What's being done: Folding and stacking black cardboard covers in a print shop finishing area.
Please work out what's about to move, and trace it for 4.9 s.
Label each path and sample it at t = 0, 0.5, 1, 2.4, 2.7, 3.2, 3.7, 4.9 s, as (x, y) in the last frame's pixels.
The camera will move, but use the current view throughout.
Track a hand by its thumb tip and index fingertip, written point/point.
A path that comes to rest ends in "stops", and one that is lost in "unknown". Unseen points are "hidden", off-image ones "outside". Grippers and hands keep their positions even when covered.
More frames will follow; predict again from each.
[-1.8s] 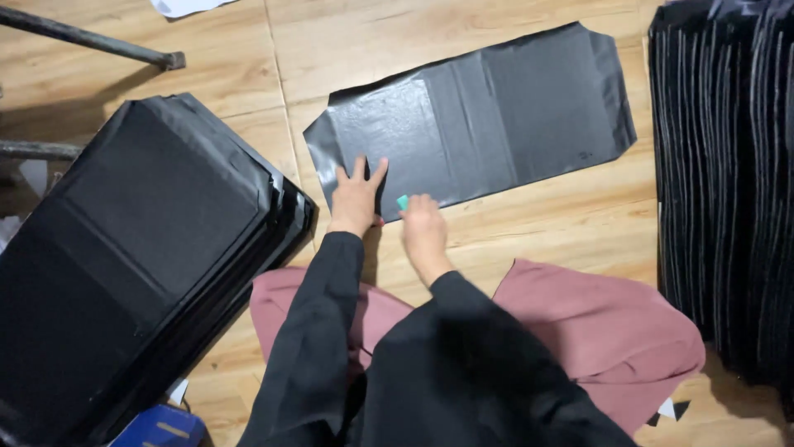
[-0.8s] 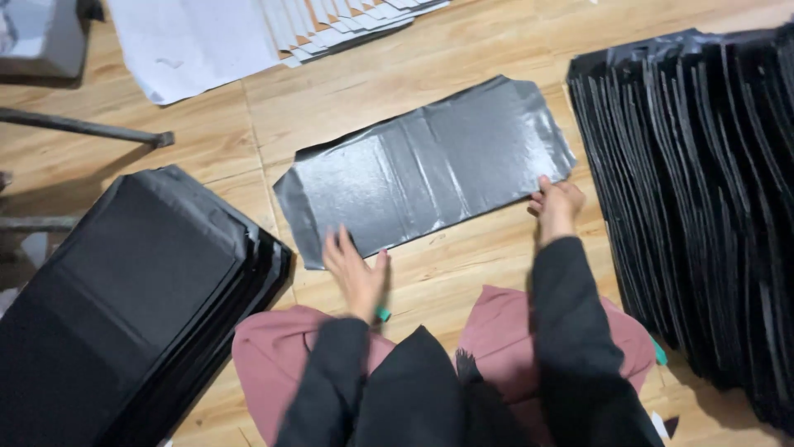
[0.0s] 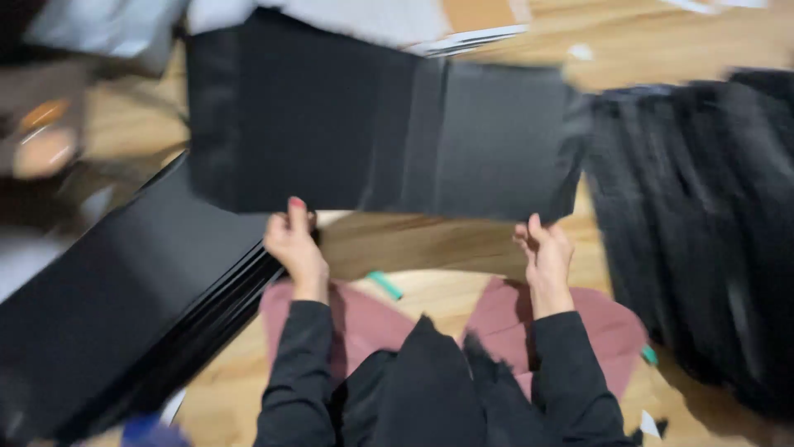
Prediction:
black cardboard cover: (391, 130) (109, 241) (148, 273) (130, 279) stops
left hand: (297, 196)/(306, 218) (39, 383)/(45, 404) (77, 395)/outside (198, 271)/(154, 255) (197, 276)/(154, 260) (199, 277)/(156, 263) (194, 273)/(150, 259) (341, 167)/(315, 135)
right hand: (535, 217)/(538, 219) (291, 217)/(299, 216) (295, 232)/(320, 213) (223, 301)/(218, 243) (265, 287)/(259, 237) (423, 292)/(435, 260) (436, 289)/(450, 268) (534, 257)/(537, 254)

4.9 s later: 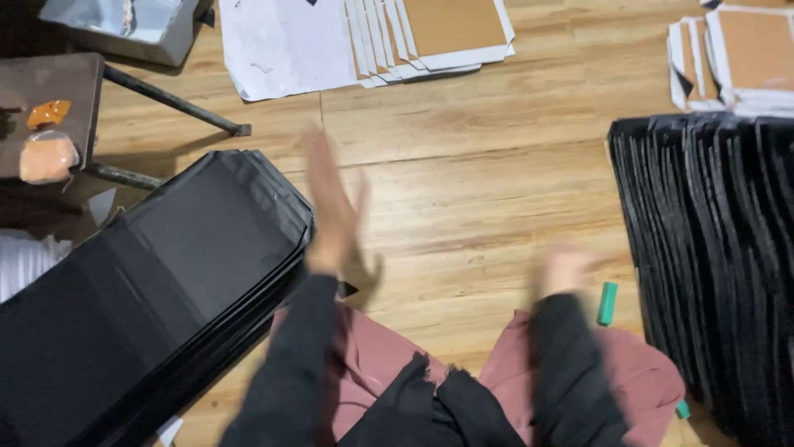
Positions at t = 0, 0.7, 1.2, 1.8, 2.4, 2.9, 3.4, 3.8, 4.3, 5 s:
black cardboard cover: (453, 22) (453, 22) (453, 22) (453, 22) (453, 22) (453, 22) (453, 22) (453, 22) (476, 192) (526, 265)
left hand: (359, 172)/(330, 140) (425, 312)/(422, 293) (423, 309)/(423, 294) (416, 271)/(420, 263) (381, 150)/(375, 138) (442, 327)/(439, 289) (438, 291)/(431, 278) (343, 242)/(381, 235) (407, 247)/(362, 238) (448, 291)/(449, 289)
right hand: (566, 261)/(569, 257) (583, 269)/(578, 273) (524, 269)/(519, 271) (522, 273)/(522, 270) (521, 272)/(519, 267) (515, 274)/(513, 269) (514, 280)/(517, 273) (522, 279)/(536, 271) (501, 267)/(514, 232) (573, 289)/(555, 277)

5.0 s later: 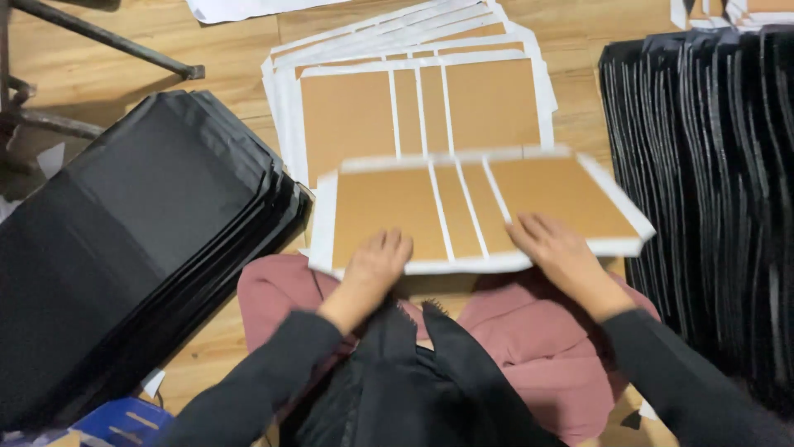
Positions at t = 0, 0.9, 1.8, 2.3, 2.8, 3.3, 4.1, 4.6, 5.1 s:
black cardboard cover: (471, 211) (447, 154) (460, 149) (466, 162) (445, 178) (452, 180) (450, 177) (459, 175) (506, 166)
small green creasing tool: (569, 256) (569, 256) (569, 256) (620, 240) (555, 193) (407, 247) (479, 263) (515, 271) (515, 271)
left hand: (401, 244)/(402, 241) (364, 157)/(366, 129) (436, 211)/(432, 175) (429, 214)/(428, 183) (390, 233)/(417, 191) (386, 219)/(420, 188) (379, 214)/(414, 185) (373, 220)/(313, 211) (430, 233)/(423, 242)
right hand: (525, 235)/(507, 225) (510, 112)/(508, 109) (507, 180)/(538, 160) (615, 236)/(647, 251) (569, 220)/(581, 186) (420, 257)/(425, 252) (396, 266)/(395, 267) (580, 205)/(591, 220) (626, 198)/(635, 203)

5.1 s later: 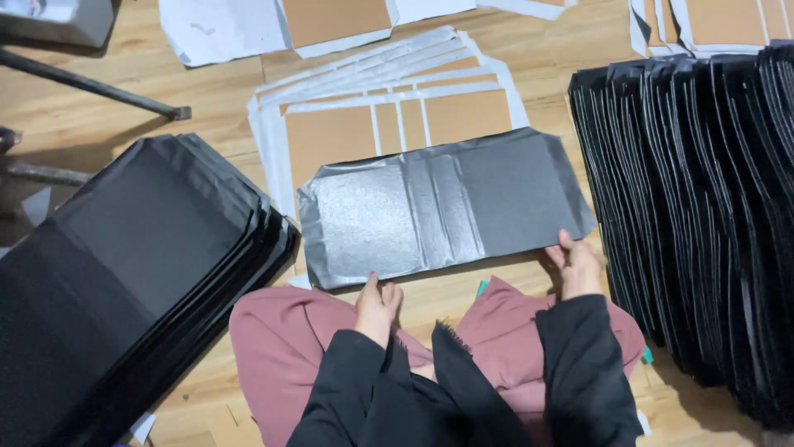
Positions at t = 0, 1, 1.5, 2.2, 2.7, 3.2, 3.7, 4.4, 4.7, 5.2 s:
black cardboard cover: (440, 207) (4, 265) (43, 299) (56, 267) stops
black cardboard cover: (397, 122) (397, 122) (388, 168) (390, 163) (450, 277) (436, 218) (420, 220) (424, 201) (407, 215) (407, 215)
small green creasing tool: (483, 288) (483, 288) (483, 288) (483, 288) (483, 288) (483, 288) (483, 288) (463, 308) (460, 300) (450, 287)
left hand: (374, 270)/(371, 279) outside outside (310, 223)/(325, 203) (354, 323)/(367, 299) (313, 219)/(321, 210) (310, 206)/(310, 179) (368, 272)/(367, 244) (444, 409)/(457, 392) (411, 432)/(415, 415)
right hand: (565, 234)/(575, 238) (197, 225)/(207, 221) (308, 232)/(310, 218) (427, 221)/(427, 205) (533, 305)/(516, 276) (519, 193)/(518, 187) (475, 153)/(471, 145) (447, 288)/(477, 271) (436, 312)/(471, 308) (441, 304)/(455, 292)

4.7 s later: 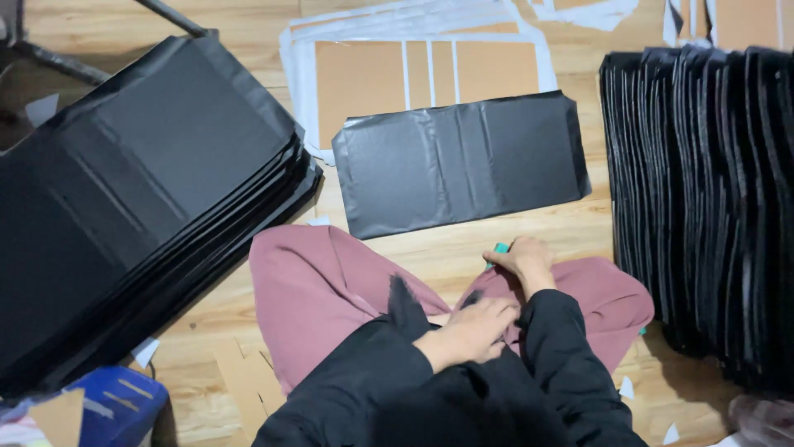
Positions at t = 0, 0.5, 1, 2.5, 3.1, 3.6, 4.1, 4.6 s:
black cardboard cover: (462, 161) (462, 161) (460, 148) (463, 158) (457, 161) (474, 162) (485, 150) (183, 89)
small green creasing tool: (499, 253) (490, 241) (439, 203) hidden (395, 267) stops
left hand: (499, 334)/(512, 319) (466, 354)/(472, 337) (391, 205)/(396, 184) (386, 209)/(387, 170) (369, 214)/(365, 230) (378, 218)/(373, 225) (386, 187)/(381, 194) (4, 288)/(14, 301)
right hand: (485, 254)/(518, 254) (488, 250)/(502, 239) (439, 215)/(448, 205) (379, 251)/(381, 248) (577, 181)/(590, 190) (613, 193)/(613, 201) (585, 204)/(587, 206) (370, 127)/(378, 129)

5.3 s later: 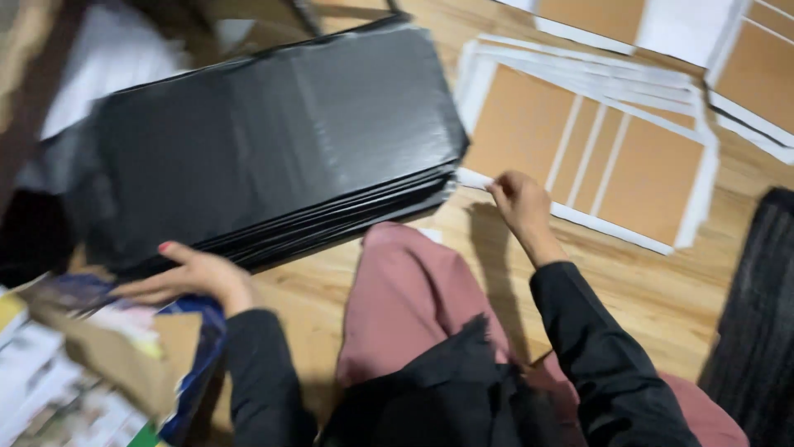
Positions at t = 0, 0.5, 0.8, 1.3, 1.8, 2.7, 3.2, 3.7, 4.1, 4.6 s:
black cardboard cover: (267, 143) (268, 122) stops
black cardboard cover: (586, 155) (616, 128) (633, 138) (683, 288) (705, 256) (628, 214) (622, 224) (622, 224) (622, 219) (637, 211)
small green creasing tool: (494, 294) (494, 294) (494, 294) (494, 294) (494, 294) (494, 294) (494, 294) (488, 300) (547, 278) (659, 279)
left hand: (169, 246)/(124, 285) (508, 209)/(550, 168) (537, 169)/(563, 159) (575, 287)/(601, 271) (596, 206)/(608, 203) (557, 159)/(588, 121) (512, 255)/(509, 226) (497, 248)/(471, 206) (503, 252)/(522, 216) (509, 247)/(524, 198)
right hand: (489, 186)/(497, 189) (613, 214)/(626, 202) (659, 212)/(671, 203) (770, 373)/(768, 336) outside (710, 199)/(733, 167) (523, 349)/(528, 337) (493, 315)/(501, 304) (546, 294)/(554, 289) (653, 286)/(670, 285)

